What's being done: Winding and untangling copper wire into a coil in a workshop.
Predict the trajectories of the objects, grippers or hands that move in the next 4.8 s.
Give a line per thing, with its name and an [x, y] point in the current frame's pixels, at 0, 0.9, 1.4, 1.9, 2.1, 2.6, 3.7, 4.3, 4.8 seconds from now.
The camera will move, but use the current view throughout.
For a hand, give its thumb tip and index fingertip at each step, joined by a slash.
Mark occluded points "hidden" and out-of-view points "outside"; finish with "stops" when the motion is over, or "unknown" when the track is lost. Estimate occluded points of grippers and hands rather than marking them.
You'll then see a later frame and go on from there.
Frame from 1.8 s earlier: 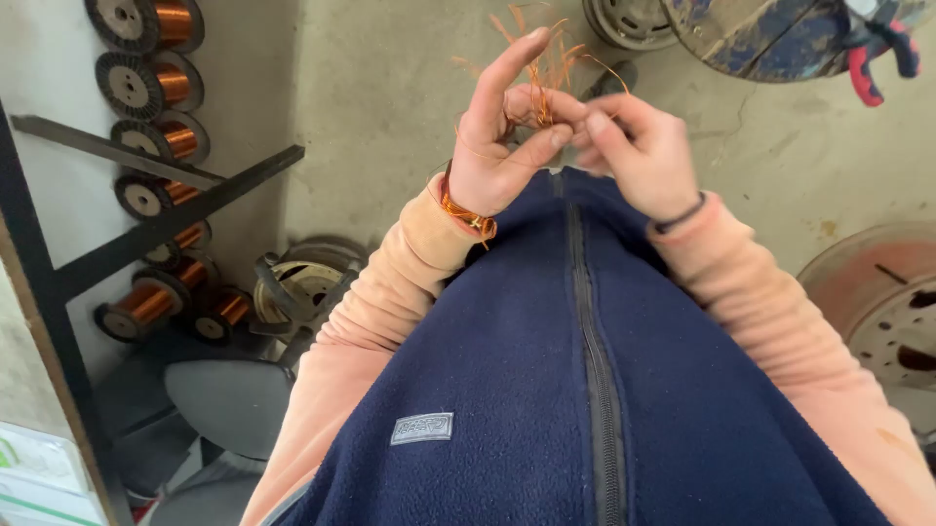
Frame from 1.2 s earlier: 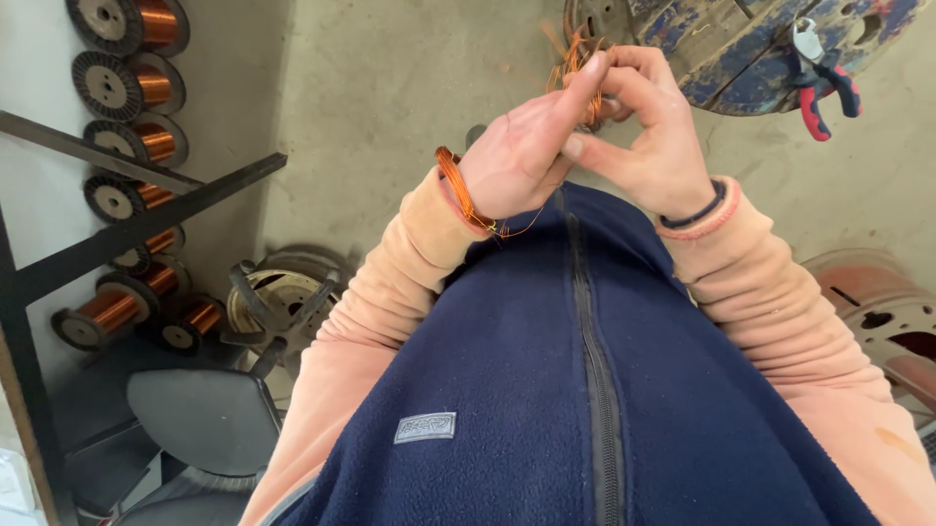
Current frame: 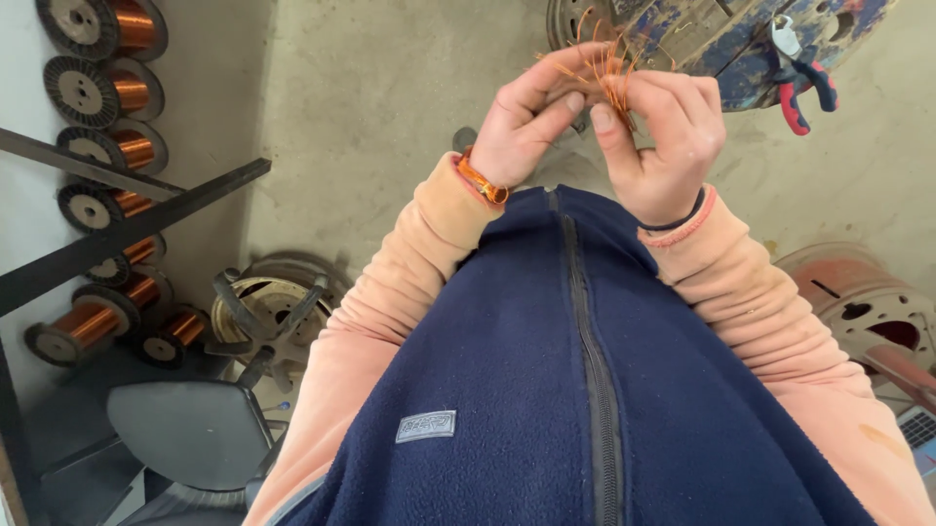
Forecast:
loose copper wire coil: [611, 85] [599, 109] [566, 105] [553, 105] [538, 107] [480, 142] [420, 148] [424, 131] [432, 124]
left hand: [579, 98]/[601, 51] [553, 160]/[626, 95] [577, 115]/[604, 94] [574, 100]/[612, 52] [566, 116]/[592, 77] [502, 166]/[511, 98] [380, 142]/[407, 76] [383, 124]/[410, 60] [400, 115]/[430, 54]
right hand: [599, 100]/[619, 83] [578, 151]/[587, 124] [584, 148]/[592, 120] [573, 160]/[576, 126] [576, 164]/[562, 141] [537, 202]/[511, 184] [518, 99]/[514, 95] [523, 81]/[519, 79] [536, 78]/[534, 76]

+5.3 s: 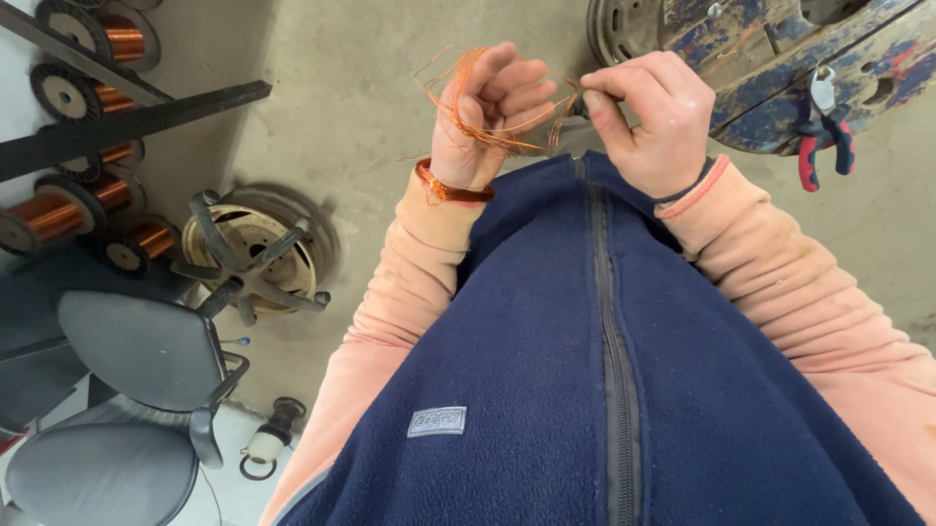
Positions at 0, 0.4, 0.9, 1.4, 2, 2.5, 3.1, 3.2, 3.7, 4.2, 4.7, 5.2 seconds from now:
loose copper wire coil: [477, 111] [492, 109] [514, 115] [534, 107] [568, 87] [565, 75] [544, 60] [540, 53] [524, 37] [530, 37] [520, 37] [474, 34]
left hand: [461, 105]/[508, 54] [489, 118]/[539, 70] [519, 139]/[569, 97] [556, 140]/[585, 82] [595, 119]/[607, 52] [598, 109]/[606, 35] [569, 98]/[598, 28] [565, 93]/[594, 17] [551, 79]/outside [559, 82]/[571, 0] [547, 82]/outside [503, 79]/outside
right hand: [597, 92]/[596, 87] [607, 83]/[603, 73] [604, 93]/[596, 75] [618, 81]/[619, 45] [629, 34]/[620, 33] [612, 10]/[603, 6] [633, 4]/outside [626, 5]/outside [548, 89]/[553, 71] [544, 71]/[571, 63] [586, 46]/[602, 30] outside

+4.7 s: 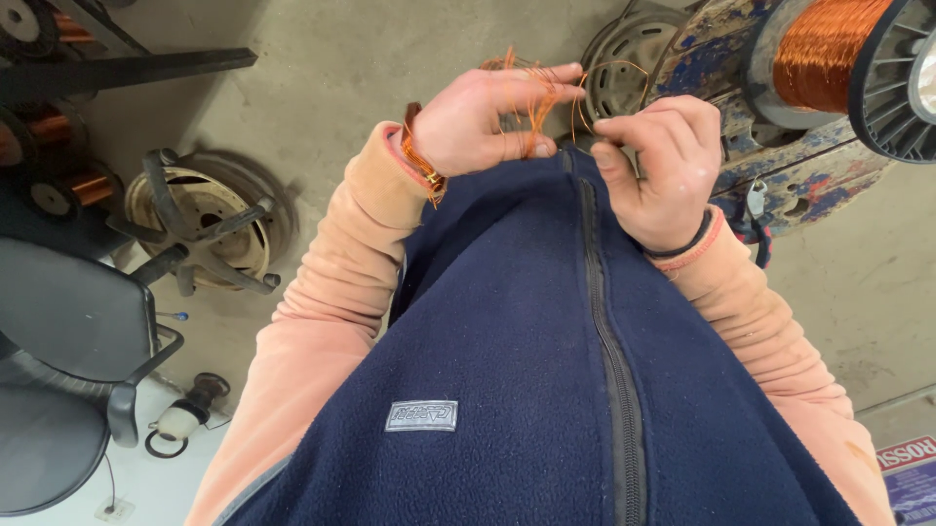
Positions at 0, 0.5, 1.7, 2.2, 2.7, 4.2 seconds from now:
loose copper wire coil: [537, 110] [500, 94] [473, 122] [489, 138] [508, 155] [509, 153]
left hand: [548, 155]/[579, 91] [517, 144]/[556, 79] [497, 157]/[523, 81] [512, 191]/[542, 117] [506, 213]/[566, 154] [515, 190]/[593, 144]
right hand: [592, 139]/[608, 130] [657, 116]/[657, 116] [617, 141]/[614, 131] [673, 124]/[697, 75] [691, 243]/[686, 222] [589, 229]/[594, 226]

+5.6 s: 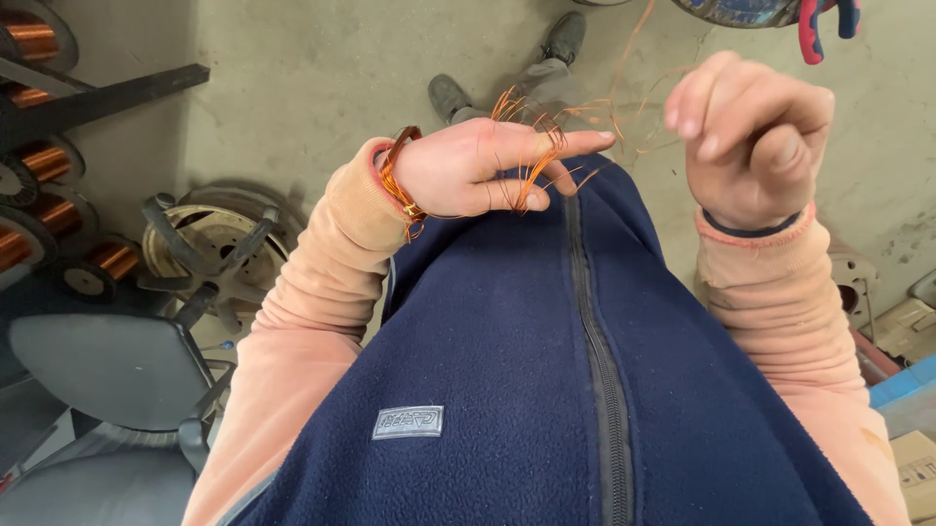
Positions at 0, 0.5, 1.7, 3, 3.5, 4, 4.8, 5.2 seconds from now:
loose copper wire coil: [535, 155] [526, 149] [515, 134] [516, 131] [499, 135] [494, 131] [504, 121] [502, 116]
left hand: [545, 214]/[606, 139] [545, 203]/[589, 105] [537, 191]/[569, 83] [539, 179]/[579, 92] [518, 187]/[560, 116] [518, 182]/[553, 94] [532, 160]/[555, 54] [528, 143]/[558, 102]
right hand: [789, 145]/[720, 141] [651, 167]/[652, 127] [607, 91]/[607, 82] [612, 145]/[584, 136] [652, 95]/[655, 85] [629, 94]/[636, 78] [623, 117]/[621, 117] [633, 119]/[632, 125]

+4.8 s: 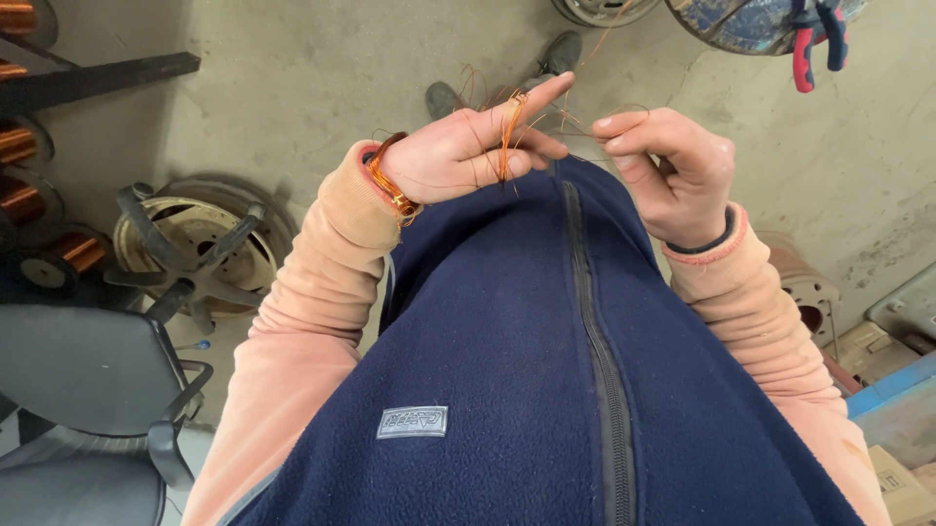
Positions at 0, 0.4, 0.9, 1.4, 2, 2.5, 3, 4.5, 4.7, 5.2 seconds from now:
loose copper wire coil: [507, 131] [505, 126] [466, 116] [454, 98] [455, 95] [442, 101] [452, 101] [419, 47] [416, 40] [420, 22]
left hand: [532, 172]/[562, 73] [530, 155]/[560, 119] [488, 141]/[524, 102] [468, 120]/[505, 81] [460, 119]/[510, 87] [451, 119]/[508, 89] [462, 122]/[508, 90] [466, 53]/[424, 1] [461, 46]/outside [445, 34]/outside
right hand: [619, 141]/[617, 140] [626, 143]/[627, 149] [597, 126]/[600, 126] [582, 76]/[580, 70] [562, 167]/[608, 79] [641, 134]/[623, 52] [660, 90]/[649, 72] outside outside outside

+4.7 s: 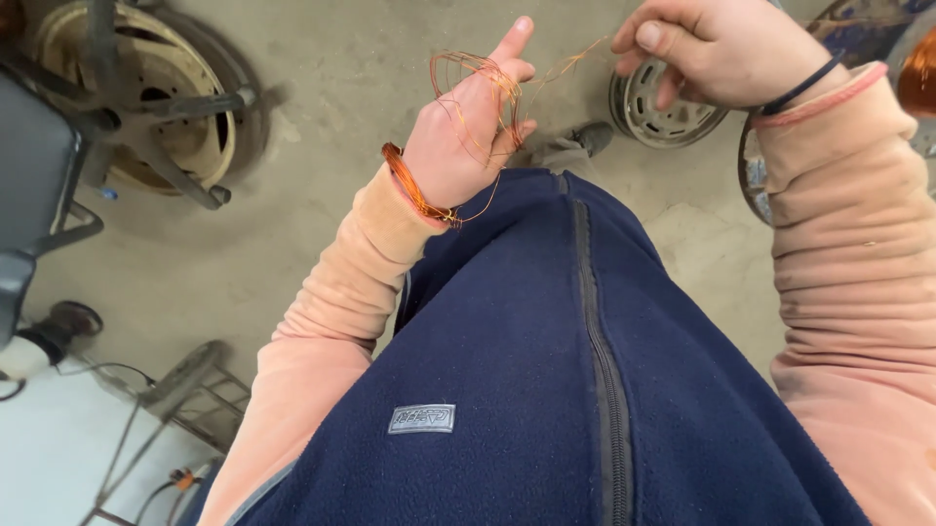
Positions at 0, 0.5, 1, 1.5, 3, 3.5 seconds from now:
loose copper wire coil: [490, 96] [500, 85] [500, 85] [493, 88] [492, 79] [487, 68]
left hand: [526, 125]/[521, 74] [517, 108]/[529, 65] [530, 115]/[527, 66] [531, 118]/[522, 65] [527, 111]/[510, 25] [524, 96]/[517, 29]
right hand: [644, 25]/[623, 45] outside outside/[630, 8] outside/[608, 46] [571, 100]/[575, 50] [621, 169]/[581, 186]

